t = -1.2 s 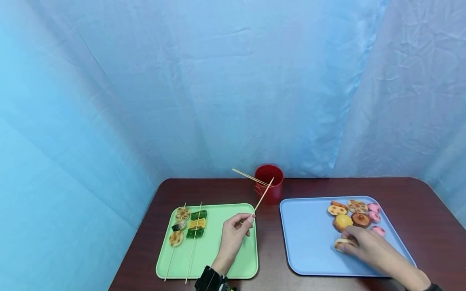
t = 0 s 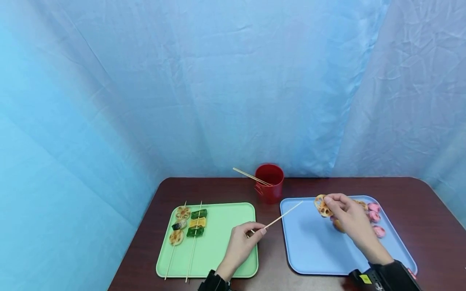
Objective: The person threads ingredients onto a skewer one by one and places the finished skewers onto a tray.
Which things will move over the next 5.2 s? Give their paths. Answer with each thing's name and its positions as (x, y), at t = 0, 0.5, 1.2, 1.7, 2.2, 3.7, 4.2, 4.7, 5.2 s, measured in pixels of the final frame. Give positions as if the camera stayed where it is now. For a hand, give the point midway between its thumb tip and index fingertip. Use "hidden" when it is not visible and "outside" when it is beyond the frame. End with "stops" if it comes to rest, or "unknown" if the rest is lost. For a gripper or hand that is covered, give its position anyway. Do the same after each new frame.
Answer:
bamboo skewer: (275, 221) (282, 224) (283, 224) (283, 223) (288, 219) (283, 215) (279, 215) stops
round lotus root slice: (323, 205) (318, 203) (311, 205) (307, 208) (296, 214) (279, 220) (275, 220) stops
left hand: (267, 229) (271, 232) (271, 233) (274, 230) (280, 228) (274, 228) (270, 229) stops
right hand: (326, 198) (321, 195) (314, 197) (312, 200) (301, 207) (326, 204) (346, 206) (344, 215) (342, 219)

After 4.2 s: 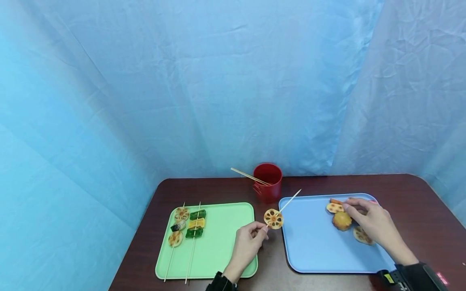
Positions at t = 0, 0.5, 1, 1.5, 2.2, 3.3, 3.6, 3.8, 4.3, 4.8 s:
bamboo skewer: (277, 214) (275, 216) (275, 216) (274, 216) (275, 217) (279, 219) (280, 220) (282, 221) (286, 222) (286, 223)
round lotus root slice: (274, 219) (271, 220) (271, 220) (271, 220) (271, 221) (275, 224) (276, 225) (278, 225) (281, 227) (282, 227)
round yellow food piece: (342, 221) (342, 221) (342, 221) (339, 223) (337, 214) (325, 202) (323, 201) (322, 200) (317, 197) (315, 199)
left hand: (269, 229) (267, 229) (267, 229) (267, 229) (267, 229) (270, 232) (271, 233) (272, 234) (275, 236) (276, 235)
right hand: (344, 204) (342, 213) (340, 217) (335, 221) (334, 213) (328, 196) (329, 195) (327, 194) (323, 193) (319, 193)

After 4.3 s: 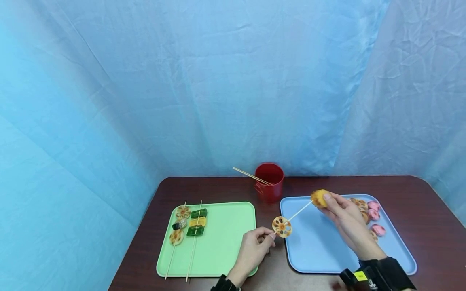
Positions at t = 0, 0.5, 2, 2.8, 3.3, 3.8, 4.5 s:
round yellow food piece: (320, 198) (318, 199) (300, 214) (297, 216) (294, 214) (290, 213) (290, 213)
right hand: (324, 193) (321, 194) (303, 206) (300, 209) (322, 201) (339, 196) (337, 206)

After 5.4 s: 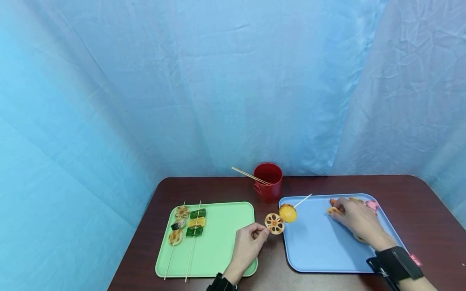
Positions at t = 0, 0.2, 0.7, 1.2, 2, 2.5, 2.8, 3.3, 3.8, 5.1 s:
bamboo skewer: (284, 217) (284, 217) (284, 217) (286, 218) (290, 220) (290, 220) (291, 220) (293, 221) hidden (285, 215)
round yellow food piece: (288, 213) (288, 213) (288, 213) (290, 214) (293, 217) (293, 217) (295, 218) (297, 218) hidden (287, 214)
small lotus root slice: (335, 211) (335, 208) (333, 201) (328, 198) (322, 196) (319, 197) (315, 200) (307, 207) (305, 209) (296, 202)
right hand: (333, 211) (334, 208) (333, 201) (327, 197) (321, 194) (321, 194) (318, 197) (309, 205) (308, 206) (332, 194)

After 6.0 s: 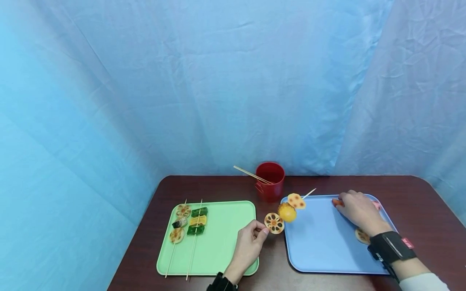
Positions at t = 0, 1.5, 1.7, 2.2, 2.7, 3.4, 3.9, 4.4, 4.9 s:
orange-brown food piece: (338, 202) (335, 198) (330, 197) (326, 195) (325, 192) (316, 199) (312, 201) (309, 202) (306, 202)
right hand: (339, 204) (332, 194) (330, 193) (327, 189) (328, 187) (317, 192) (313, 194) (311, 196) (308, 196)

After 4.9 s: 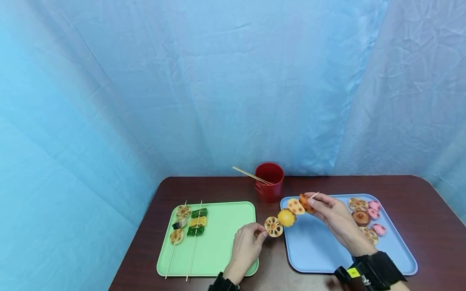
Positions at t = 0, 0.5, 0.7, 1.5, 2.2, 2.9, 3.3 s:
bamboo skewer: (287, 217) (283, 217) (277, 215) (239, 224) (215, 231) (208, 234) (208, 233)
round lotus root slice: (274, 226) (270, 227) (266, 226) (231, 237) (211, 241) stops
round yellow food piece: (287, 217) (283, 217) (277, 215) (240, 223) (217, 226) (210, 226) (210, 226)
small lotus root slice: (296, 207) (292, 206) (285, 203) (245, 210) (220, 213) (211, 214) (211, 214)
orange-brown food piece: (306, 203) (302, 201) (295, 198) (251, 204) (223, 207) (215, 207) (216, 208)
left hand: (268, 232) (265, 232) (261, 233) (228, 246) (211, 250) (206, 250) unknown
right hand: (307, 196) (307, 195) (311, 195) (318, 197) stops

